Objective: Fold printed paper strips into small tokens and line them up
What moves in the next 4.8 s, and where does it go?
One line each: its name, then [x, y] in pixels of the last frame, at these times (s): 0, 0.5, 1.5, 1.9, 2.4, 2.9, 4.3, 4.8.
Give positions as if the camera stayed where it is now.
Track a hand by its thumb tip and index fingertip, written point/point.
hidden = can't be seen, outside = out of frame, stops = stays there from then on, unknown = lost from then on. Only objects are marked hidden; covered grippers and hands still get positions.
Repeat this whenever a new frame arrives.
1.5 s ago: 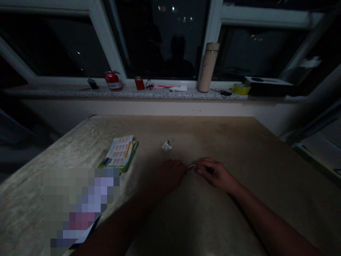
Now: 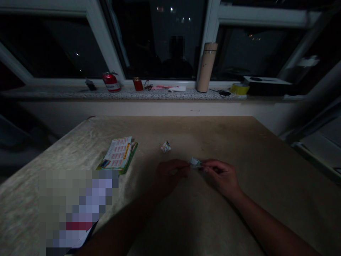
left hand: [187, 168]/[190, 168] [190, 167]/[190, 170] [192, 169]/[189, 176] [193, 171]/[185, 176] [191, 169]/[179, 172] [192, 169]/[177, 171] [192, 170]/[181, 168] [189, 168]/[178, 165]
right hand: [203, 168]/[202, 168] [200, 166]/[202, 170] [201, 168]/[208, 176] [201, 168]/[208, 175] [195, 172]/[201, 161] [197, 170]/[203, 162] [198, 171]/[200, 164] [200, 168]/[202, 163]

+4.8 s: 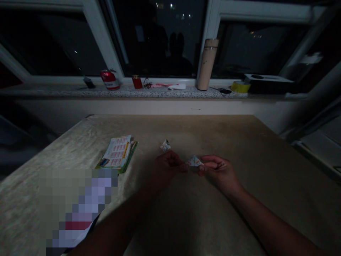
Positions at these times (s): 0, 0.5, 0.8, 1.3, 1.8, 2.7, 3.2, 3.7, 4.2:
folded printed paper token: [195, 162] [194, 162] [193, 165] [192, 166] [194, 167] [199, 171] [193, 166] stops
left hand: [189, 166]/[178, 164] [189, 167]/[188, 159] [188, 169]/[190, 162] [192, 170]/[195, 162] [193, 171]/[196, 160] [196, 177]/[204, 163] [196, 171]/[197, 176] [196, 173]/[199, 172] [194, 171]/[198, 169]
right hand: [200, 167]/[201, 161] [198, 169]/[198, 155] [197, 173]/[193, 162] [195, 174]/[193, 166] [199, 168]/[197, 163] [200, 165]/[202, 160] [198, 173]/[195, 164] [199, 169]/[193, 167] [198, 168]/[194, 167]

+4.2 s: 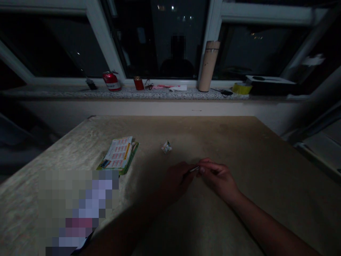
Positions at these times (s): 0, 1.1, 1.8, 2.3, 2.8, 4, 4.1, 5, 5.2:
folded printed paper token: [194, 169] [197, 175] [197, 177] [196, 177] [195, 172] [196, 174] [195, 174] [193, 173] [196, 171]
left hand: [195, 173]/[199, 170] [195, 170]/[195, 182] [200, 190]/[198, 173] [201, 195]/[198, 167] [197, 175]/[195, 175] [196, 171]/[190, 184] [195, 170]/[189, 184] [192, 167]/[190, 176] [193, 170]/[190, 177]
right hand: [200, 169]/[195, 169] [203, 169]/[204, 180] [204, 175]/[203, 188] [203, 173]/[204, 188] [200, 177]/[198, 185] [200, 172]/[202, 188] [199, 171]/[202, 187] [194, 178]/[197, 184] [197, 173]/[199, 184]

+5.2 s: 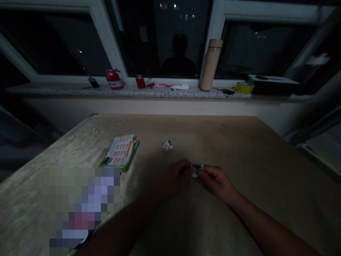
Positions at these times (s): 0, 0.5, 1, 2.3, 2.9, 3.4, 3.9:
folded printed paper token: [197, 170] [197, 170] [198, 177] [198, 163] [200, 167] [199, 162] [198, 166]
left hand: [194, 169]/[191, 176] [194, 169]/[192, 176] [196, 174]/[192, 181] [187, 162]/[188, 167] [199, 172]/[198, 169] [195, 167]/[196, 172] [197, 169]/[196, 176]
right hand: [198, 172]/[200, 183] [201, 171]/[199, 177] [199, 177]/[200, 182] [208, 159]/[205, 161] [206, 163]/[204, 163] [200, 166]/[198, 170] [198, 170]/[199, 178]

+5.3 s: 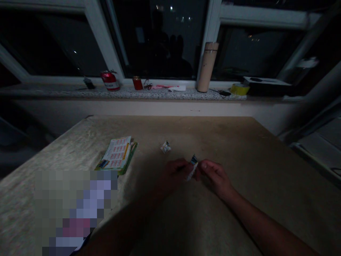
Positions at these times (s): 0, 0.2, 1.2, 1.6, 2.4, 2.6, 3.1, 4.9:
left hand: [194, 166]/[194, 176] [196, 166]/[195, 175] [193, 163]/[189, 172] [193, 165]/[192, 170] [192, 169]/[193, 172] [191, 170]/[192, 170] [193, 170]/[195, 170] [192, 166]/[193, 172]
right hand: [202, 164]/[199, 176] [196, 168]/[196, 181] [190, 176]/[192, 185] [193, 176]/[195, 185] [194, 169]/[194, 170] [194, 171]/[193, 168] [195, 171]/[199, 178] [194, 176]/[189, 170]

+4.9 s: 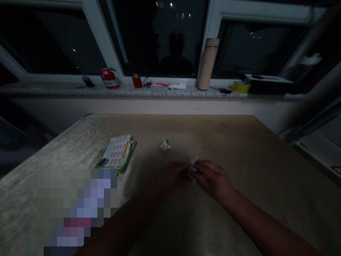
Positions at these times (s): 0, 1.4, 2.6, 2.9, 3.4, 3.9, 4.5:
folded printed paper token: [193, 168] [180, 146] [177, 146] stops
left hand: [192, 164]/[193, 171] [174, 151]/[175, 158] [149, 158]/[147, 156] [130, 164]/[126, 159] [133, 165]/[129, 163] [133, 166]/[129, 165] [133, 166]/[129, 166]
right hand: [194, 174]/[189, 168] [184, 157]/[184, 159] [163, 165]/[164, 166] [139, 163]/[137, 162] [139, 164]/[132, 162] stops

